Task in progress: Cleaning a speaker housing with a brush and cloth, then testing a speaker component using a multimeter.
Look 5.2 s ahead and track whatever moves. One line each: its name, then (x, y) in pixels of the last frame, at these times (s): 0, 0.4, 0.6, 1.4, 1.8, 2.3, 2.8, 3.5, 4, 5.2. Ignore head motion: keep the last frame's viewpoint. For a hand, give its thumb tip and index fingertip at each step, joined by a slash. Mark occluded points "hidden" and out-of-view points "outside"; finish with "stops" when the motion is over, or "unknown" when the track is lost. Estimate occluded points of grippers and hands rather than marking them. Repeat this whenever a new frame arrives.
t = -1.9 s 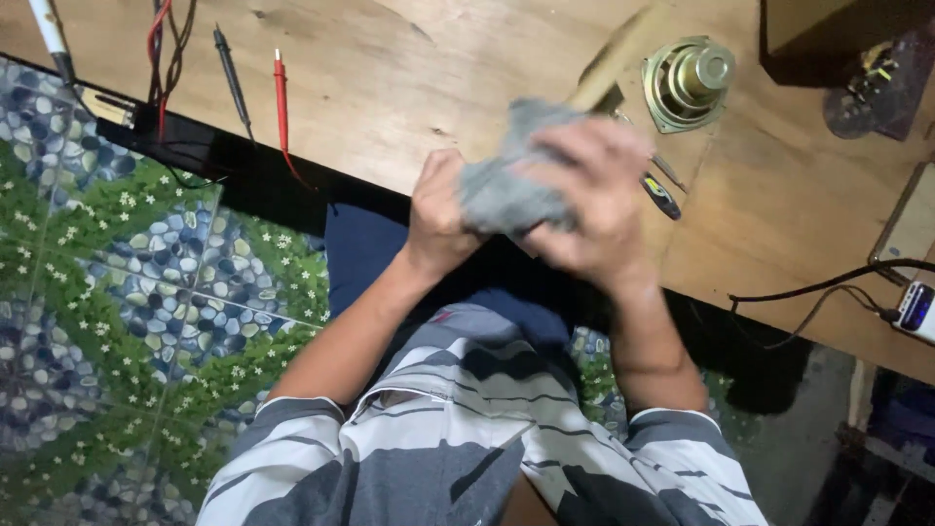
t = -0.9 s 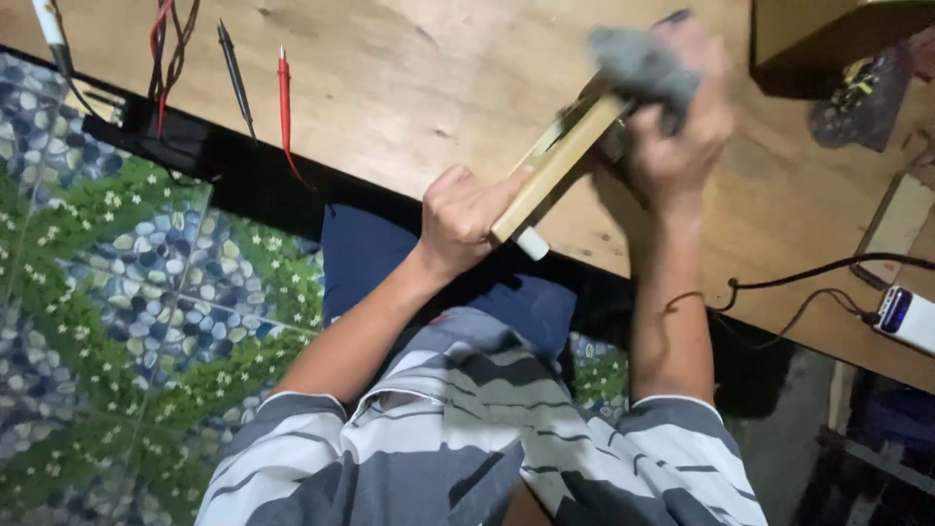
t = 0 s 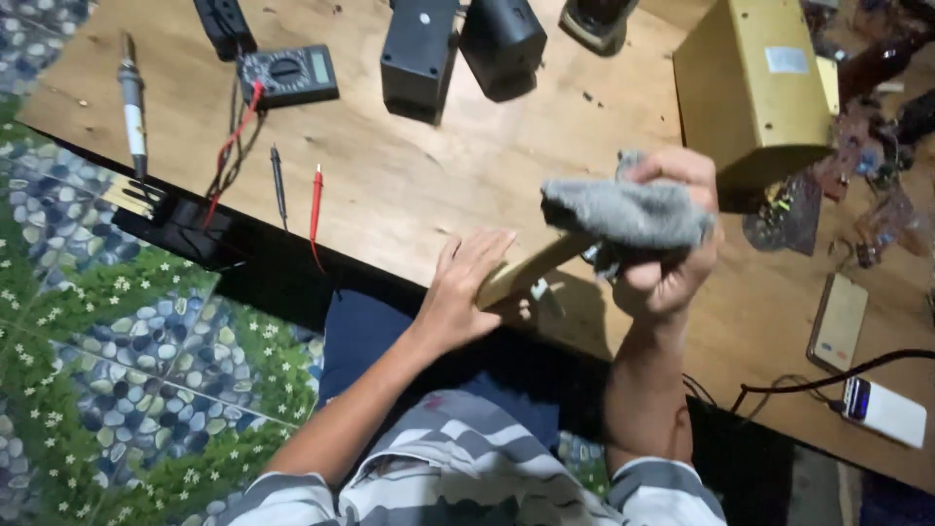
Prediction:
gray cleaning cloth: (625, 216) (569, 236) (540, 283) (620, 238) (486, 300) (510, 264) (563, 201) (664, 153) (512, 254) (539, 248)
beige plastic speaker front panel: (538, 263) (519, 274) (524, 308) (526, 284) (592, 237) (580, 218) (518, 245) (537, 223) (474, 271) (492, 230)
left hand: (495, 308)/(513, 236) (518, 283)/(504, 253) (515, 285)/(505, 271) (567, 305)/(547, 248) (522, 287)/(523, 275) (484, 283)/(488, 283) (489, 270)/(488, 254) (493, 254)/(478, 234) (432, 272)/(446, 275) (433, 250)/(449, 251)
right hand: (624, 297)/(613, 203) (568, 253)/(586, 209) (554, 336)/(558, 257) (598, 261)/(588, 218) (502, 303)/(497, 268) (508, 297)/(523, 238) (579, 227)/(574, 184) (665, 166)/(651, 174) (531, 265)/(525, 171) (526, 246)/(524, 232)

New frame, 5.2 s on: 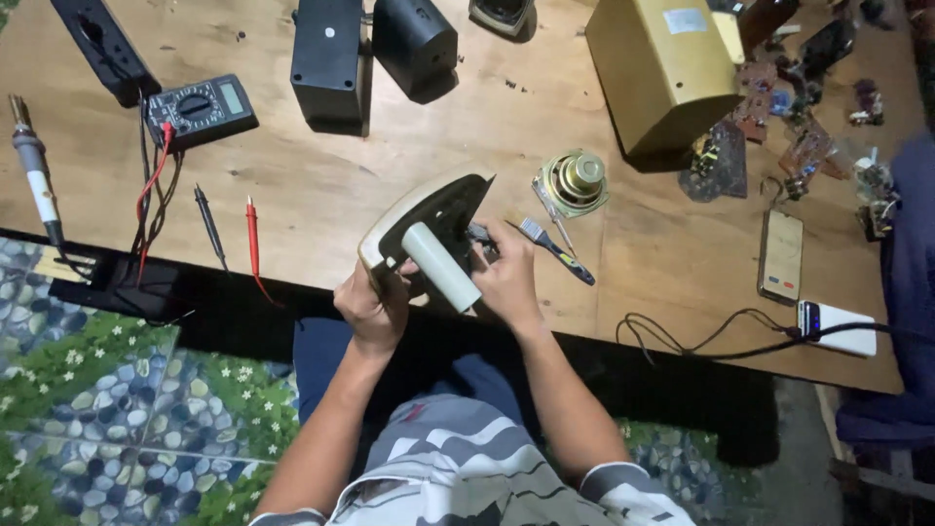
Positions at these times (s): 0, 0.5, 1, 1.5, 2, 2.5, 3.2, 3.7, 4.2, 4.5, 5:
gray cleaning cloth: (481, 240) (471, 262) (643, 238) (657, 241) stops
beige plastic speaker front panel: (421, 234) (425, 219) (417, 198) (446, 199) (418, 158) stops
round metal speaker driver: (573, 181) (573, 181) (573, 181) (573, 181) (573, 181) (574, 176) (506, 243) (418, 244) (442, 243) (426, 225) (432, 231)
red multimeter probe: (253, 237) (253, 237) (253, 237) (253, 237) (253, 237) (253, 237) (226, 226) (226, 229) (229, 230) stops
black multimeter probe: (209, 224) (209, 224) (209, 224) (209, 224) (209, 224) (209, 224) (213, 213) (221, 202) (225, 205) stops
left hand: (379, 262)/(396, 260) (373, 262)/(389, 267) (393, 249)/(403, 270) (427, 219)/(400, 203) (324, 249)/(247, 211) (268, 244)/(229, 246) (234, 239)/(220, 242) (237, 239)/(223, 253) stops
right hand: (473, 240)/(468, 226) (473, 274)/(460, 225) (664, 218)/(716, 192) (500, 256)/(488, 236) (486, 242)/(491, 215) (567, 179)/(591, 144) (495, 256)/(508, 226) (395, 247)/(420, 222) (429, 263)/(449, 222) (430, 254)/(448, 197) (421, 248)/(437, 204)

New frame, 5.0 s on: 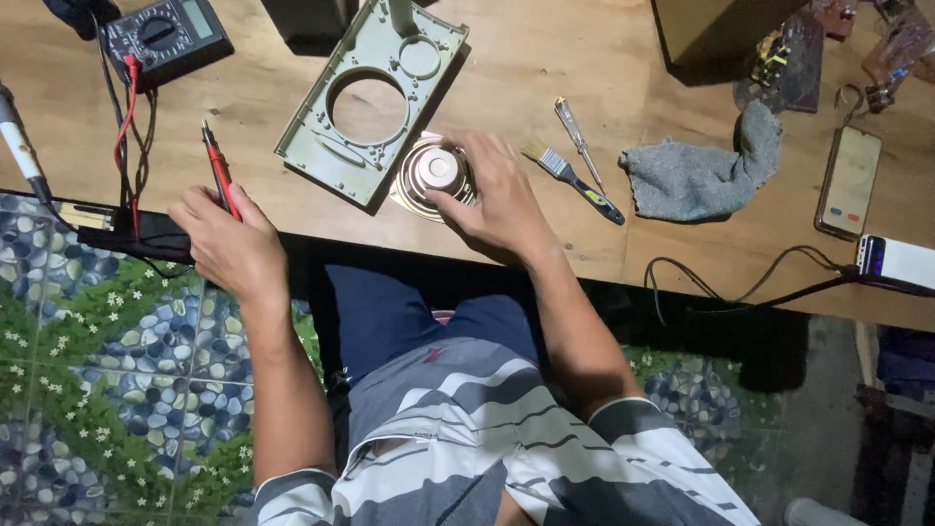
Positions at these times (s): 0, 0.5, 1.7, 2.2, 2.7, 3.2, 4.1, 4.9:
round metal speaker driver: (437, 174) (454, 187) stops
red multimeter probe: (219, 169) (206, 174) (335, 239) (427, 296) (428, 285) (392, 265) (362, 292) (357, 272)
black multimeter probe: (212, 153) (219, 154) (357, 255) (442, 258) (453, 248) (433, 262) (413, 281) (469, 256)
left hand: (230, 183)/(213, 201) (226, 185)/(217, 206) (352, 253)/(349, 259) (439, 315)/(431, 323) (446, 300)/(430, 280) (385, 275)/(364, 310) (402, 260)/(406, 256) (378, 232)/(394, 267)
right hand: (426, 193)/(442, 140) (432, 209)/(465, 156) (459, 255)/(461, 216) (433, 305)/(414, 273) (433, 264)/(436, 247) (437, 258)/(427, 234) (418, 281)/(409, 270) (474, 260)/(481, 239)

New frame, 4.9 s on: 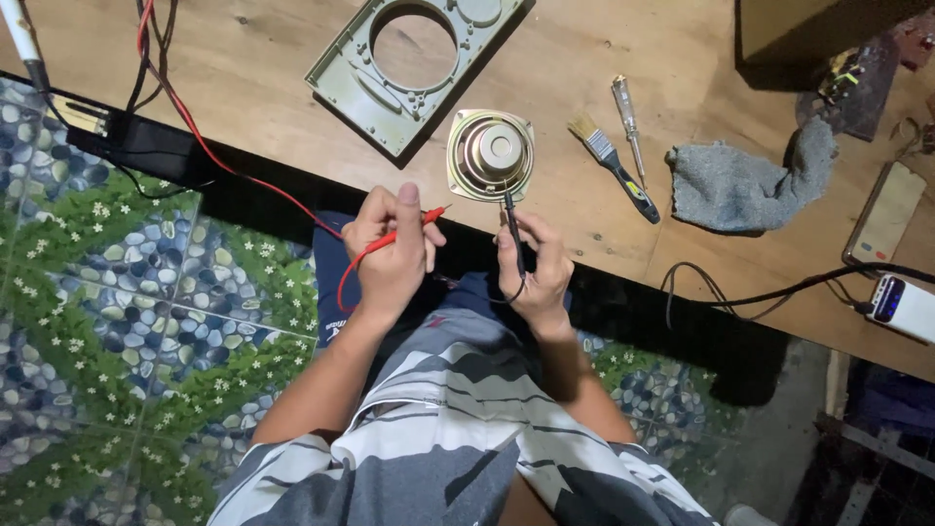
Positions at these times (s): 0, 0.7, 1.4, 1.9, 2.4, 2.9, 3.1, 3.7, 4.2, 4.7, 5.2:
red multimeter probe: (409, 228) (441, 210) (449, 215) stops
left hand: (412, 186)/(420, 227) (441, 167)/(451, 209) (460, 174)/(463, 215) stops

